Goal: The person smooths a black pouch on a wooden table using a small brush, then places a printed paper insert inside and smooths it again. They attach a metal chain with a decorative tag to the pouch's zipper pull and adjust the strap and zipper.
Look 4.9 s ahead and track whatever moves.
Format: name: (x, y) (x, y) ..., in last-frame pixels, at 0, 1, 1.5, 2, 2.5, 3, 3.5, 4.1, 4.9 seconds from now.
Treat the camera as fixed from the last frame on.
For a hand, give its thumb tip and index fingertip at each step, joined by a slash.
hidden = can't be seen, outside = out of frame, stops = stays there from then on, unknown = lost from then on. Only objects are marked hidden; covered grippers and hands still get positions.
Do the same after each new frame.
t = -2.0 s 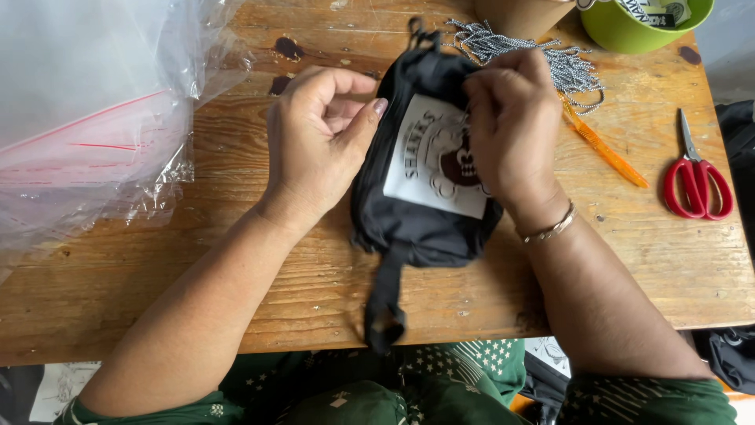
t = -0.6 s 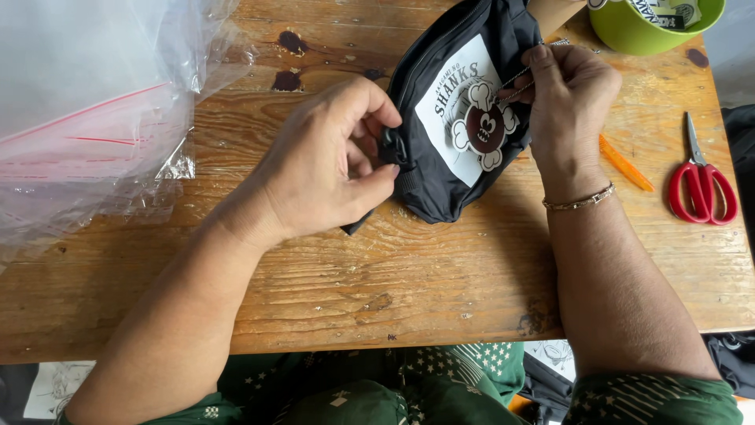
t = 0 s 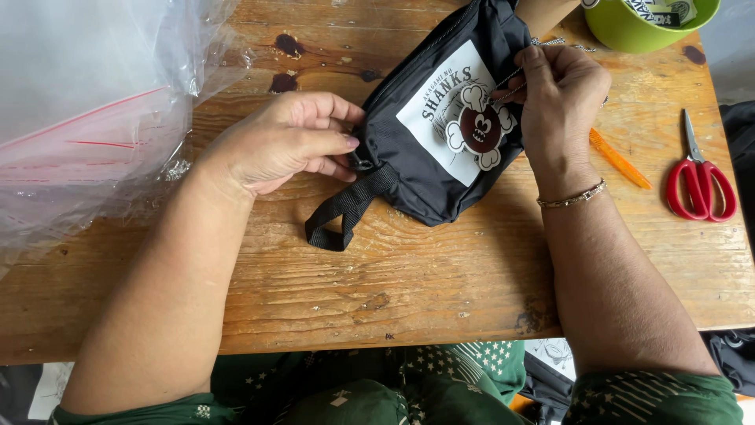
black zip pouch with white printed label: (446, 118) (451, 133) (454, 135) (451, 140) (464, 130) (431, 117) (373, 188) (380, 189) (395, 169)
skull-and-crossbones tag on ball chain: (481, 126) (481, 134) (481, 136) (479, 140) (484, 128) (459, 131) (410, 191) (418, 197) (431, 169)
left hand: (358, 144)/(371, 126) (372, 197)/(374, 187) (379, 205)/(385, 196) (375, 233)/(364, 217) (397, 201)/(396, 189) (402, 159)/(357, 154) (388, 100)/(339, 109) (371, 65)/(307, 124) (408, 123)/(399, 122)
right hand: (528, 46)/(519, 67) (519, 50)/(508, 70) (522, 51)/(509, 69) (516, 54)/(502, 73) (527, 52)/(513, 69) (511, 50)/(503, 68) (447, 112)/(447, 132) (437, 133)/(432, 126) (471, 101)/(463, 107)

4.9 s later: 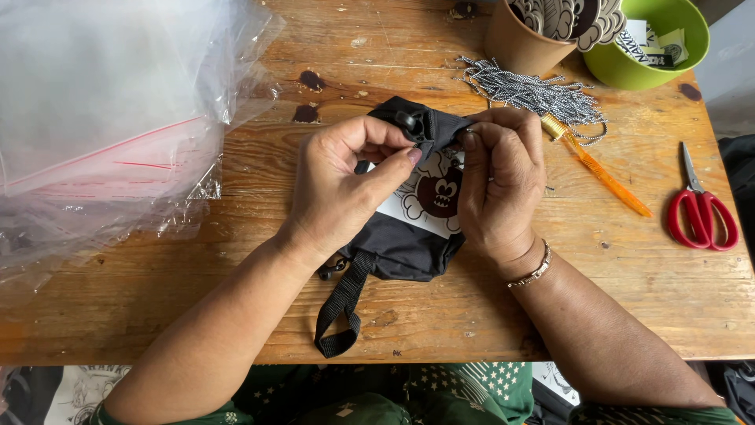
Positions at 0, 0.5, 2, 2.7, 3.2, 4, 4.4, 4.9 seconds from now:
black zip pouch with white printed label: (407, 192) (408, 192) (414, 201) (412, 231) (409, 240) (427, 256) (423, 250) (404, 243)
skull-and-crossbones tag on ball chain: (440, 194) (440, 196) (450, 208) (435, 233) (438, 251) (448, 266) (442, 261) (429, 245)
left hand: (419, 151)/(412, 151) (413, 141)/(394, 127) (411, 146)/(400, 123) (416, 154)/(405, 129) (419, 157)/(407, 137) (448, 194)/(444, 174) (432, 171)/(425, 175) (426, 168)/(388, 206)
right hand: (477, 133)/(470, 139) (474, 136)/(467, 141) (501, 134)/(488, 140) (449, 154)/(448, 148) (450, 207)/(454, 187) (446, 161)/(444, 157) (461, 143)/(457, 144) (443, 150)/(441, 159)

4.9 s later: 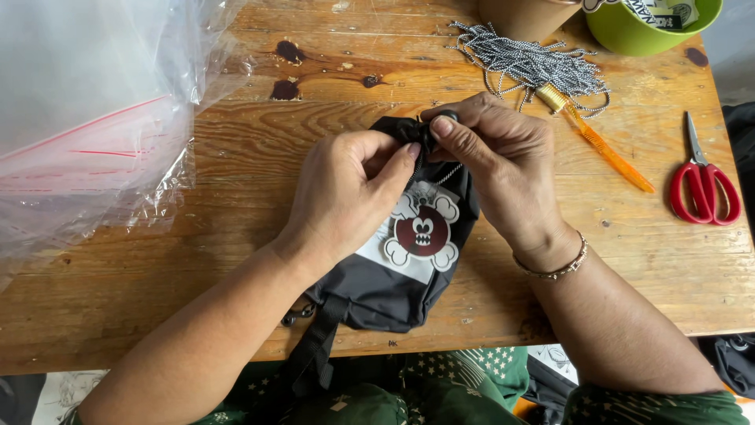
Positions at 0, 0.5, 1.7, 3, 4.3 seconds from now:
black zip pouch with white printed label: (395, 230) (392, 211) (391, 235) (397, 248) (402, 236)
skull-and-crossbones tag on ball chain: (422, 231) (421, 209) (418, 239) (425, 264) (431, 246)
left hand: (417, 147)/(378, 191) (406, 145)/(409, 156) (418, 141)/(403, 133) (426, 150)/(401, 175) (420, 169)/(431, 177)
right hand: (436, 127)/(434, 138) (448, 123)/(431, 113) (450, 140)/(440, 116) (439, 145)/(438, 128) (437, 131)/(447, 137)

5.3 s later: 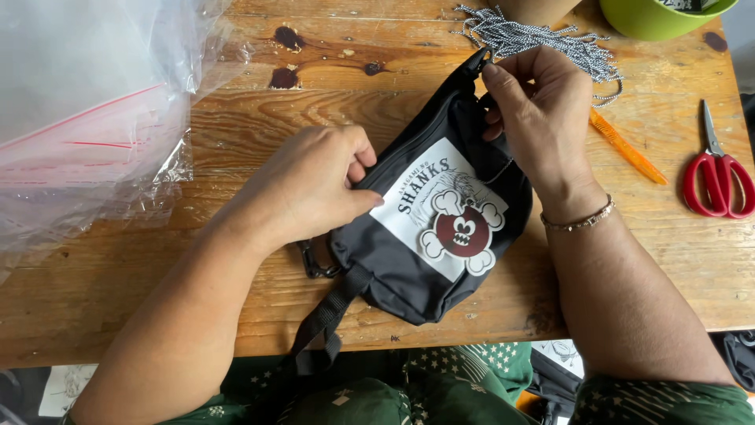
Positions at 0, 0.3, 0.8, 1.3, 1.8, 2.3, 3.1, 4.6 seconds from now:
black zip pouch with white printed label: (434, 207) (434, 204) (450, 195) (449, 182) (453, 182) (460, 183) (474, 184) (417, 141)
skull-and-crossbones tag on ball chain: (462, 230) (468, 230) (476, 213) (475, 198) (478, 196) (480, 194) (502, 176) (425, 149)
left hand: (379, 205)/(374, 169) (381, 180)/(384, 159) (391, 125)/(350, 151) (369, 195)/(393, 184) (379, 194)/(343, 210) (403, 228)/(392, 222) (388, 201)/(424, 206) (366, 225)/(384, 218)
right hand: (487, 65)/(495, 80) (464, 91)/(489, 49) (434, 150)/(437, 129) (440, 131)/(452, 121) (446, 140)/(458, 122) (444, 142)/(450, 127) (461, 129)/(470, 111) (404, 241)/(431, 233)

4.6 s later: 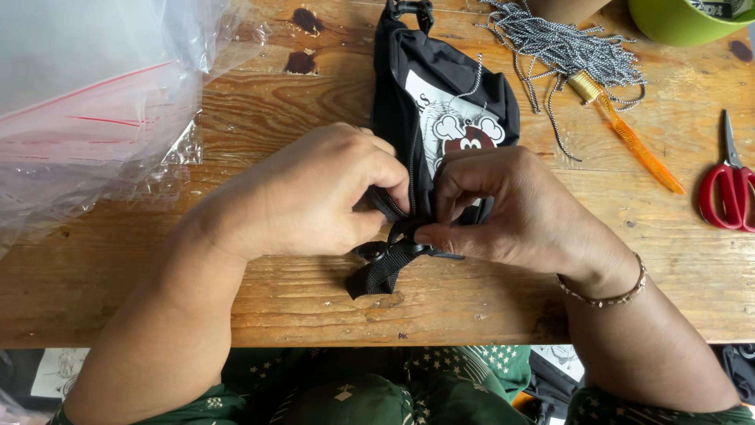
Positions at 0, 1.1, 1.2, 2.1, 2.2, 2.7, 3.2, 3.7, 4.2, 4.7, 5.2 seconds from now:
black zip pouch with white printed label: (439, 136) (426, 139) (426, 139) (448, 138) (437, 143) (410, 192) (406, 192) (406, 185) (408, 184) (408, 188) (401, 187)
skull-and-crossbones tag on ball chain: (470, 145) (470, 145) (470, 145) (470, 145) (475, 150) (454, 215) (448, 215) (462, 196) (441, 203) (440, 219) (443, 215)
left hand: (381, 220)/(400, 214) (405, 225)/(412, 214) (403, 218)/(411, 214) (405, 183)/(390, 145) (383, 180)/(378, 150) (403, 166)/(387, 118) (471, 97)/(426, 89) (465, 35)/(444, 88) (465, 98)/(455, 94) (495, 108)/(484, 103) (516, 127)/(495, 115)
right hand: (419, 239)/(448, 231) (441, 233)/(435, 214) (442, 233)/(436, 212) (405, 218)/(397, 203) (447, 164)/(444, 162) (473, 120)/(478, 100) (466, 117)/(476, 90) (493, 119)/(496, 113) (494, 148)/(495, 91) (504, 114)/(485, 117) (497, 118)/(488, 124)

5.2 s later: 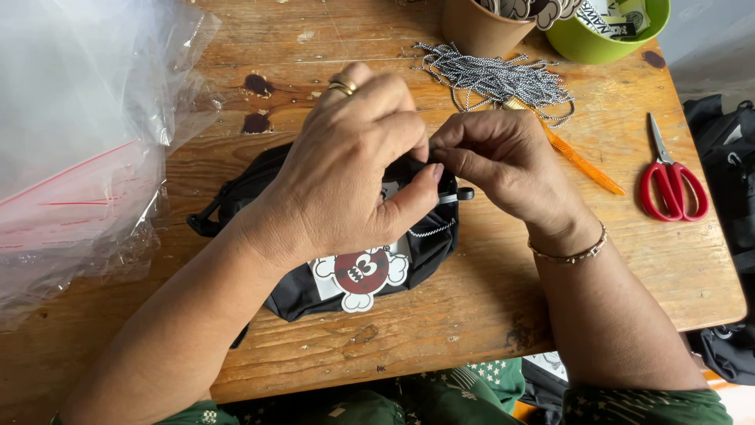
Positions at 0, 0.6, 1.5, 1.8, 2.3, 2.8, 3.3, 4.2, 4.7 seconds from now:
black zip pouch with white printed label: (352, 230) (360, 213) (352, 205) (352, 208) (352, 218) (348, 222) (340, 232) (347, 240) (347, 242)
skull-and-crossbones tag on ball chain: (361, 268) (388, 257) (363, 251) (363, 253) (367, 259) (359, 264) (355, 279) (354, 296) (355, 298)
left hand: (437, 169)/(419, 160) (432, 160)/(417, 167) (419, 166)/(413, 159) (424, 163)/(407, 159) (406, 175)/(421, 158) (410, 168)/(420, 142) (393, 122)/(349, 144) (392, 136)/(375, 149) (392, 138)/(383, 160)
right hand: (432, 154)/(427, 160) (439, 126)/(433, 138) (429, 175)/(420, 167) (430, 173)/(421, 172) (437, 178)/(416, 164) (428, 167)/(411, 124) (400, 166)/(413, 146) (413, 155)/(414, 126) (404, 164)/(422, 119)

